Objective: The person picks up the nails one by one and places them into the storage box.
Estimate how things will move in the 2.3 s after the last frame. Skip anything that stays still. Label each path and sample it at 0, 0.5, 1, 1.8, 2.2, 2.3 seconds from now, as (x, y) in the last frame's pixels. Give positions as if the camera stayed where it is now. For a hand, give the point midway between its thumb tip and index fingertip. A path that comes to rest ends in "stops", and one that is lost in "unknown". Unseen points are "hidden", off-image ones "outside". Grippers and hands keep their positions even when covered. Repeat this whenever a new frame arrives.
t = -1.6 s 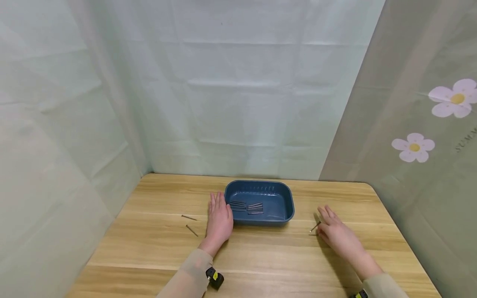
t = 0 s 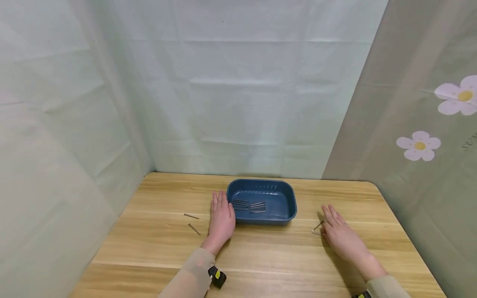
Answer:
thin steel nail: (317, 233) (319, 230) (296, 209) (260, 203) (256, 203) (256, 203)
right hand: (318, 235) (318, 231) (296, 212) (262, 202) (255, 198) (254, 198)

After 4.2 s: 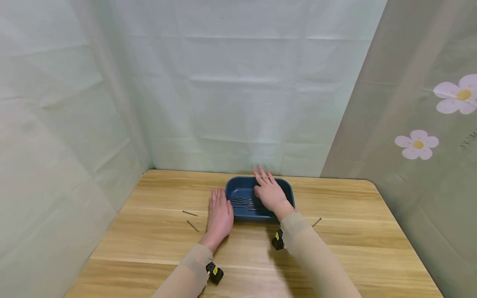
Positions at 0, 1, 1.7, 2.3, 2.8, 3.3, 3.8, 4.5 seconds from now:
right hand: (251, 196) (263, 197) (284, 203) (307, 215) (310, 225) stops

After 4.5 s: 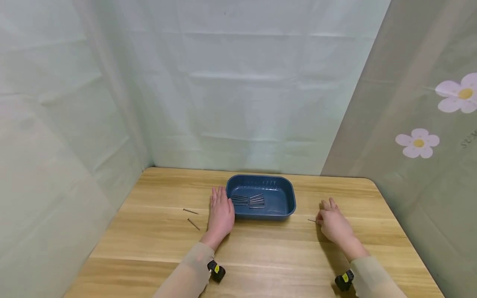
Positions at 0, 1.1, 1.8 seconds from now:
thin steel nail: (313, 220) (315, 214) (274, 202)
right hand: (312, 224) (311, 218) (271, 204)

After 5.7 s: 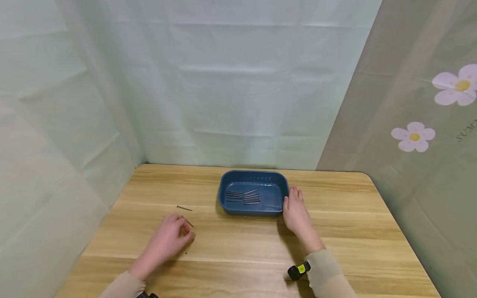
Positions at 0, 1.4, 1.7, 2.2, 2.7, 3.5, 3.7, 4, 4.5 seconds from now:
thin steel nail: (187, 250) (197, 235) (209, 225) (234, 216) (255, 202) hidden hidden hidden hidden
left hand: (182, 235) (183, 240) (196, 231) (221, 222) (243, 208) (261, 202) (264, 202) stops

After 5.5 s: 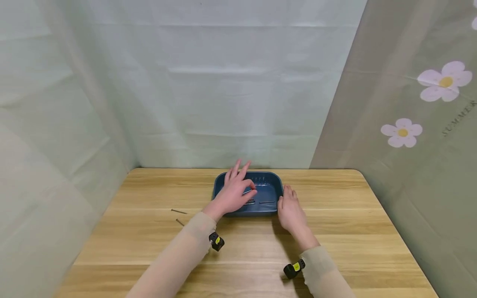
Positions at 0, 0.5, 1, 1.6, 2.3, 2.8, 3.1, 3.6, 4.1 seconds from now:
left hand: (247, 194) (216, 206) (180, 221) (173, 225) stops

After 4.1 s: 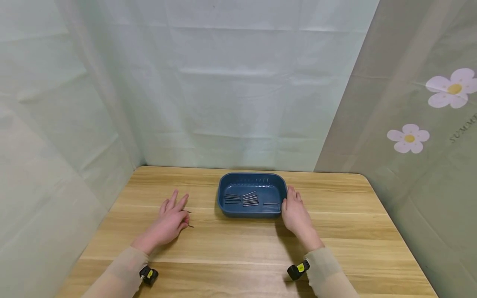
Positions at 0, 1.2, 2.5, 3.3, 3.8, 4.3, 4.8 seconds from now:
thin steel nail: (189, 225) (194, 218) (251, 200) hidden hidden hidden hidden
left hand: (178, 226) (182, 219) (239, 206) (259, 202) stops

